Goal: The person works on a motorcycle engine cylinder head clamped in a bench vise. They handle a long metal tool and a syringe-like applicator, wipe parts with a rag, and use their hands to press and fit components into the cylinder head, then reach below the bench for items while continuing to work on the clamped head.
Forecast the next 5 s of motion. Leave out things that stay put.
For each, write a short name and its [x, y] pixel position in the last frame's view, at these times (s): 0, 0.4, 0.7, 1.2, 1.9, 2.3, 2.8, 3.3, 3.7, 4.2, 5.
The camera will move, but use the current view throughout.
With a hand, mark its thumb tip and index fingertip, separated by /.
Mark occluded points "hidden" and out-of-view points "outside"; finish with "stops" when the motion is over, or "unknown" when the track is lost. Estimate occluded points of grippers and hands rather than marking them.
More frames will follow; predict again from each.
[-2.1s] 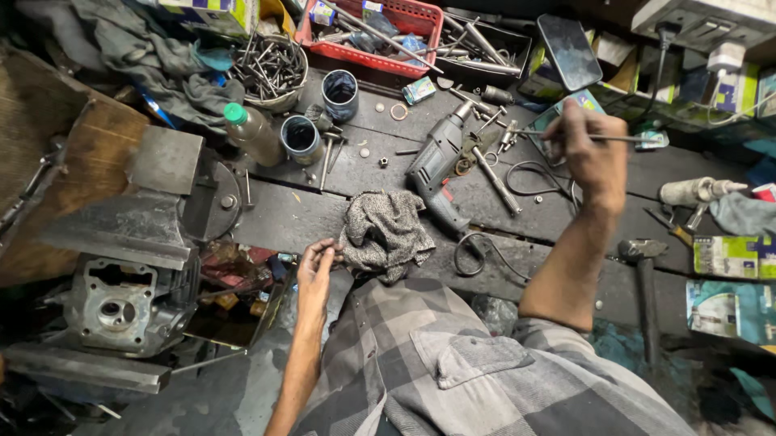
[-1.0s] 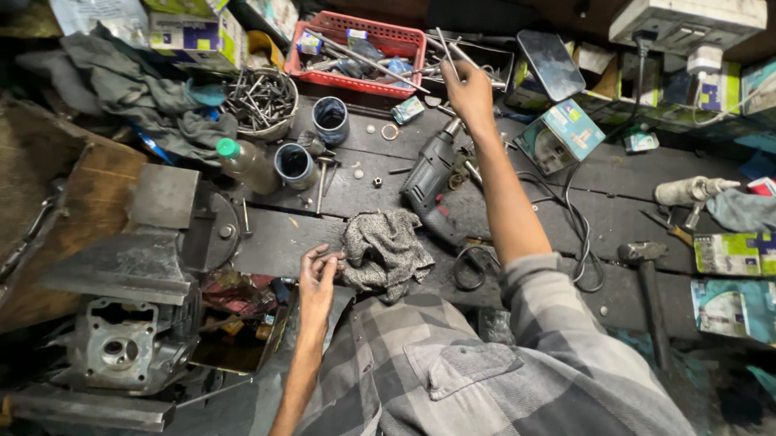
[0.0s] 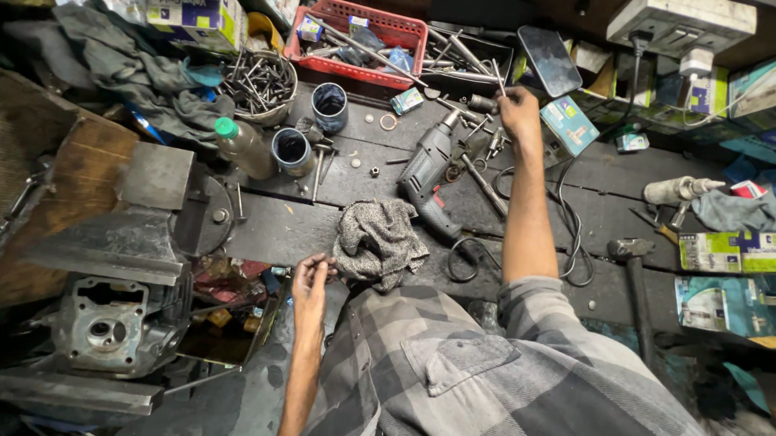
thin steel crossbar rod: [501, 82] [474, 120] [470, 164] [371, 255] [451, 208] [448, 224] [461, 225] [481, 183] [486, 95] [475, 112] [460, 136]
grey speckled rag: [378, 242] [378, 242] [378, 242] [367, 265] [256, 311] [291, 276] [336, 245] [373, 234] [378, 227] [369, 217] [369, 217]
grey corded electric drill: [427, 167] [427, 167] [427, 167] [427, 167] [427, 167] [426, 165] [430, 181] [440, 200] stops
steel cutter holder shaft with pilot stem: [469, 55] [469, 55] [469, 55] [469, 55] [469, 55] [469, 55] [469, 55] [469, 55] [472, 61] [485, 95] [470, 155]
left hand: [324, 264]/[324, 256] [323, 266]/[325, 259] [360, 281]/[327, 244] [370, 286]/[351, 230] [260, 298]/[238, 283] [289, 280]/[276, 251] [342, 235]/[330, 213] [369, 244]/[377, 203] [376, 243]/[394, 214] [375, 242]/[381, 237] [351, 320]/[353, 311]
right hand: [493, 91]/[493, 87] [479, 134]/[477, 123] [455, 160]/[456, 157] [369, 275]/[356, 245] [431, 203]/[419, 199] [419, 211]/[434, 196] [436, 246]/[447, 209] [482, 203]/[483, 179] [491, 106]/[494, 81] [497, 114]/[505, 109] [460, 166]/[480, 162]

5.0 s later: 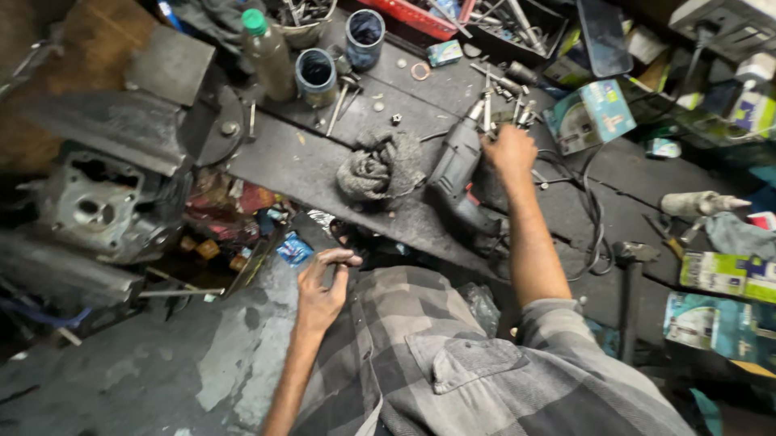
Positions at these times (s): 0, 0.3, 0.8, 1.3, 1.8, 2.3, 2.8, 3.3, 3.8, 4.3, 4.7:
thin steel crossbar rod: [489, 109] [545, 103] [400, 253] [381, 238] [380, 248] [273, 286] [266, 311] [258, 312] [259, 312] [265, 325] [346, 329]
grey speckled rag: [381, 168] [381, 168] [381, 168] [381, 168] [381, 168] [376, 168] [545, 145] [447, 246] [430, 217] [340, 292] [354, 355]
steel cutter holder shaft with pilot stem: [495, 128] [515, 105] [388, 281] [313, 279] [318, 270] [288, 291] [294, 312] [306, 311] [306, 316] [303, 331] [340, 347]
left hand: [342, 262]/[347, 253] [347, 289]/[345, 268] [374, 281]/[373, 257] [310, 271]/[331, 269] [328, 260]/[333, 250] [274, 286]/[287, 286] [252, 310]/[278, 330] [255, 323]/[271, 332] [267, 325]/[276, 333] [274, 343]/[284, 346] [349, 359]/[358, 353]
right hand: [481, 140]/[502, 141] [530, 108]/[543, 112] [414, 263]/[404, 253] [405, 193]/[371, 190] [375, 235]/[365, 239] [389, 219]/[368, 174] [681, 106]/[678, 81] [463, 260]/[458, 236] [446, 203]/[446, 164] [359, 310]/[330, 276] [385, 334]/[375, 331]

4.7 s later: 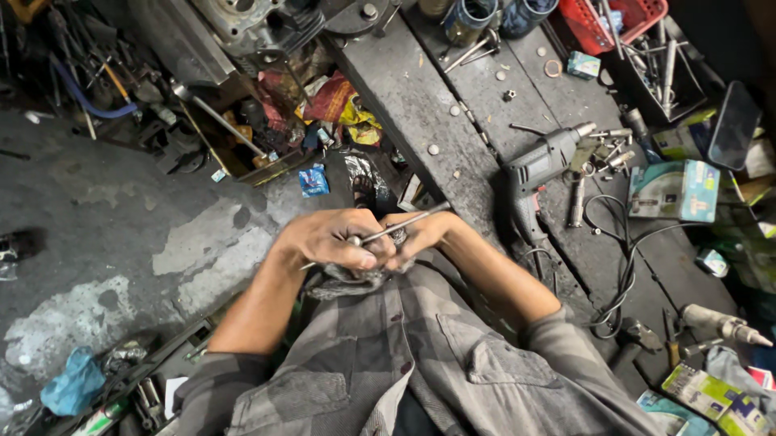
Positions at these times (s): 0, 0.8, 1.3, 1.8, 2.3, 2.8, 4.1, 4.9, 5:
thin steel crossbar rod: [378, 235] [355, 230] [310, 174] [312, 256] [297, 178] [302, 224] [313, 212] [338, 142] [343, 138]
grey speckled rag: [352, 276] [373, 252] [356, 189] [355, 263] [335, 206] [350, 222] [492, 143] stops
steel cutter holder shaft with pilot stem: [364, 248] [356, 241] [332, 182] [324, 242] [311, 201] [323, 227] [345, 229] [365, 173] [374, 167]
small silver cutter head: hidden hidden hidden hidden hidden hidden [368, 237] [388, 196] [401, 185]
left hand: [369, 261]/[374, 264] [356, 243]/[372, 218] [320, 164]/[315, 162] [315, 247]/[324, 225] [298, 185]/[291, 179] [315, 218]/[318, 224] [339, 199]/[328, 213] [366, 123]/[364, 154] [371, 121]/[368, 153]
right hand: [392, 272]/[380, 268] [356, 247]/[351, 244] [354, 196]/[363, 192] [341, 272]/[344, 270] [329, 217]/[345, 213] [349, 228]/[343, 212] [406, 206]/[406, 196] [389, 192]/[375, 210] [398, 200]/[405, 176]

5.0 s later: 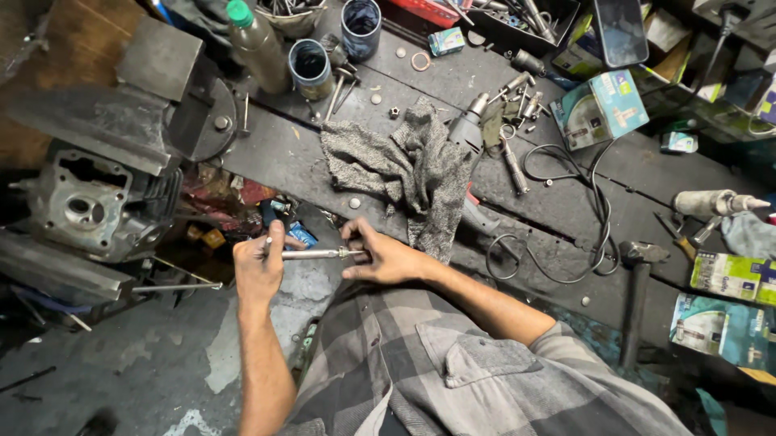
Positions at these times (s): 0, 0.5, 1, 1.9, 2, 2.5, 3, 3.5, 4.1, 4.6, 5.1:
thin steel crossbar rod: [266, 249] [264, 216] [278, 203] [281, 208] [282, 210] [292, 218] [274, 216] [280, 231] [265, 248] [295, 269] [276, 368]
steel cutter holder shaft with pilot stem: [309, 254] [320, 229] [322, 225] [326, 225] [327, 226] [333, 230] [321, 219] [326, 232] [303, 219] [315, 229] [284, 323]
small blue valve seat cutter: hidden hidden hidden hidden hidden hidden hidden hidden [519, 12] [397, 138] [327, 226]
small silver cutter head: [343, 253] [358, 234] [358, 230] [364, 227] [365, 227] [378, 228] [488, 94] hidden hidden hidden hidden
left hand: [279, 223]/[298, 242] [288, 189]/[312, 213] [291, 187]/[315, 209] [295, 192]/[320, 209] [298, 195]/[320, 211] [306, 201]/[327, 217] [290, 197]/[317, 212] [295, 212]/[319, 225] [284, 228]/[289, 204] [330, 232]/[312, 202] [296, 327]/[273, 309]
right hand: [347, 271]/[344, 239] [363, 253]/[359, 226] [364, 231]/[361, 244] [363, 243]/[364, 222] [362, 244]/[367, 216] [371, 246]/[370, 233] [494, 103]/[485, 94] [516, 22]/[528, 11] [519, 3]/[520, 4] [403, 143]/[391, 128] [331, 232]/[320, 215]

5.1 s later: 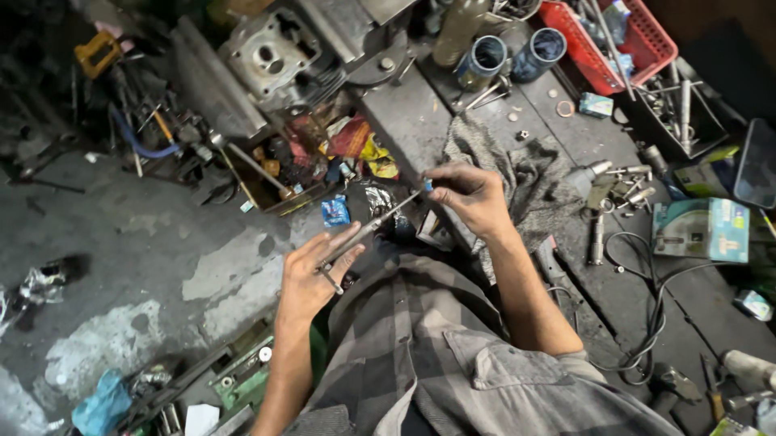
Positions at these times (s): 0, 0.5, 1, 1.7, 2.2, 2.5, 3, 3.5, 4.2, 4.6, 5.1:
thin steel crossbar rod: [325, 272] [294, 305] [303, 323] [291, 292] [291, 258] [284, 242] [282, 219] [282, 153] [167, 124] [246, 132] [338, 142]
steel cutter holder shaft with pilot stem: [353, 240] [342, 303] [351, 322] [342, 294] [341, 258] [333, 244] [330, 217] [335, 150] [237, 126] [172, 58] [323, 115]
small blue valve seat cutter: [428, 187] [365, 304] [379, 316] [379, 286] [378, 248] [373, 232] [370, 205] [377, 139] [285, 120] [184, 20] [313, 99]
left hand: [358, 250]/[354, 223] [332, 306]/[340, 295] [341, 325]/[351, 316] [288, 278]/[338, 274] [292, 237]/[332, 242] [289, 221]/[321, 231] [291, 195]/[322, 211] [297, 129]/[325, 150] [182, 103]/[232, 130] [184, 102]/[217, 69] [223, 65]/[229, 50]
right hand: [428, 193]/[427, 175] [389, 326]/[367, 309] [380, 304]/[393, 328] [384, 265]/[416, 308] [392, 225]/[398, 270] [381, 215]/[404, 251] [380, 178]/[391, 221] [393, 133]/[397, 163] [298, 77]/[307, 153] [150, 103]/[185, 34] [327, 123]/[322, 98]

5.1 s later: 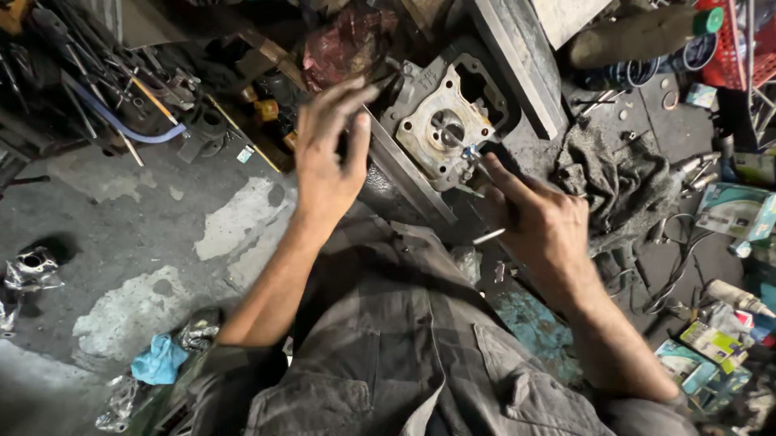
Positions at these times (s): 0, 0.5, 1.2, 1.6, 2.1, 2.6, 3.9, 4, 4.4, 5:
thin steel crossbar rod: [524, 223] [556, 157] [539, 156] [508, 162] [483, 213] [533, 156] [523, 166] [524, 161] [482, 219] [535, 161]
steel cutter holder shaft with pilot stem: [490, 179] [471, 150] [481, 157] [476, 145] [477, 153] [497, 159] [505, 167] [487, 151] [476, 149] [485, 158]
small blue valve seat cutter: [470, 154] [449, 135] [450, 133] [442, 122] [460, 141] hidden hidden [447, 122] [458, 139] [450, 129]
left hand: [361, 119]/[365, 95] [365, 114]/[374, 99] [378, 123]/[386, 102] [476, 210]/[455, 201] [436, 236]/[422, 188] [618, 91]/outside [572, 101]/[518, 94] [510, 194]/[437, 210] [432, 242]/[417, 195] [610, 45]/[556, 30]
right hand: [494, 188]/[489, 159] [505, 171]/[465, 147] [489, 142]/[473, 136] [572, 148]/[599, 63] [493, 180]/[485, 156] [526, 163]/[502, 153] [556, 156]/[541, 138] [577, 155]/[593, 107] [486, 196]/[487, 156] [532, 172]/[508, 143]

